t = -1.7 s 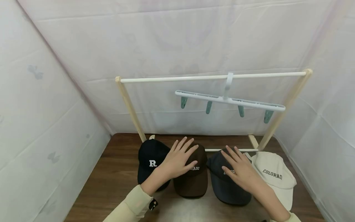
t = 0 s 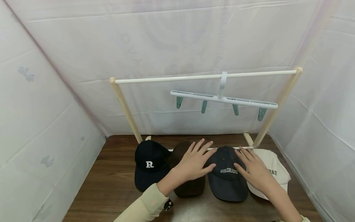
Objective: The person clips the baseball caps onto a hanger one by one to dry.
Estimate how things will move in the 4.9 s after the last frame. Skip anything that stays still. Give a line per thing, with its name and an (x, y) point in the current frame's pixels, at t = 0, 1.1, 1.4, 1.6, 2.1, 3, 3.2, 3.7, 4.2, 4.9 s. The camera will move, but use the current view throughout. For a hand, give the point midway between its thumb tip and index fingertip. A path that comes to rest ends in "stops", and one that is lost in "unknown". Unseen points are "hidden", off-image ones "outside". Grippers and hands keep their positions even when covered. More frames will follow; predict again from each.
left hand: (212, 157) (224, 161) (229, 162) (232, 163) (238, 164) (246, 161) (246, 158) (248, 157) (248, 152) (250, 149)
right hand: (230, 158) (247, 161) (252, 161) (254, 160) (258, 161) (265, 160) (266, 160) (270, 160) (272, 157) (274, 156)

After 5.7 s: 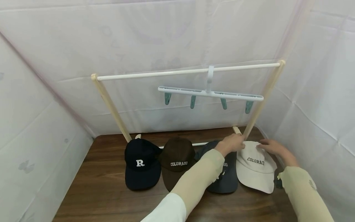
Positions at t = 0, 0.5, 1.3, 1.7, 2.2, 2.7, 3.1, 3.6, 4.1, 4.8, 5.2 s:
white Colorado baseball cap: (256, 166) (256, 166) (256, 166) (256, 166) (257, 168) (258, 168) (261, 165) (260, 161) (250, 159) (242, 158) (237, 157)
left hand: (241, 143) (246, 145) (247, 143) (246, 143) (249, 146) (250, 145) (253, 143) (251, 137) (243, 136) (237, 137) (233, 134)
right hand: (256, 144) (256, 145) (255, 144) (255, 144) (257, 146) (260, 146) (263, 145) (262, 138) (253, 138) (246, 137) (241, 136)

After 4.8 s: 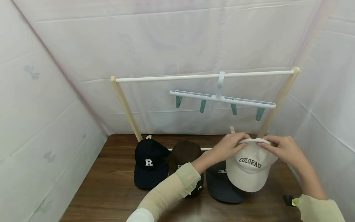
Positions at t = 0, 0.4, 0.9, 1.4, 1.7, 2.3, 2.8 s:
white Colorado baseball cap: (250, 165) (244, 163) (238, 162) (236, 159) (236, 157) (236, 153) (236, 151)
left hand: (246, 143) (242, 141) (236, 141) (237, 137) (237, 135) (238, 130) (239, 127)
right hand: (256, 144) (251, 143) (243, 142) (239, 139) (239, 137) (241, 134) (241, 131)

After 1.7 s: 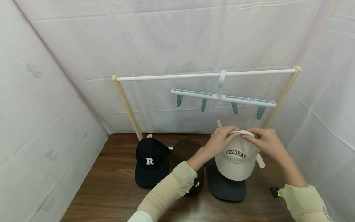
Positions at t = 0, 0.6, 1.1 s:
left hand: (237, 133) (239, 129) (239, 126)

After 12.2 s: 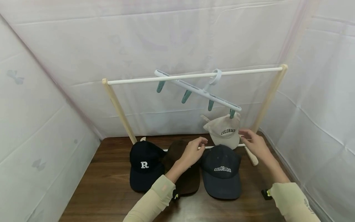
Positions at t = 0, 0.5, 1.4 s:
right hand: (237, 134) (230, 146) (226, 145)

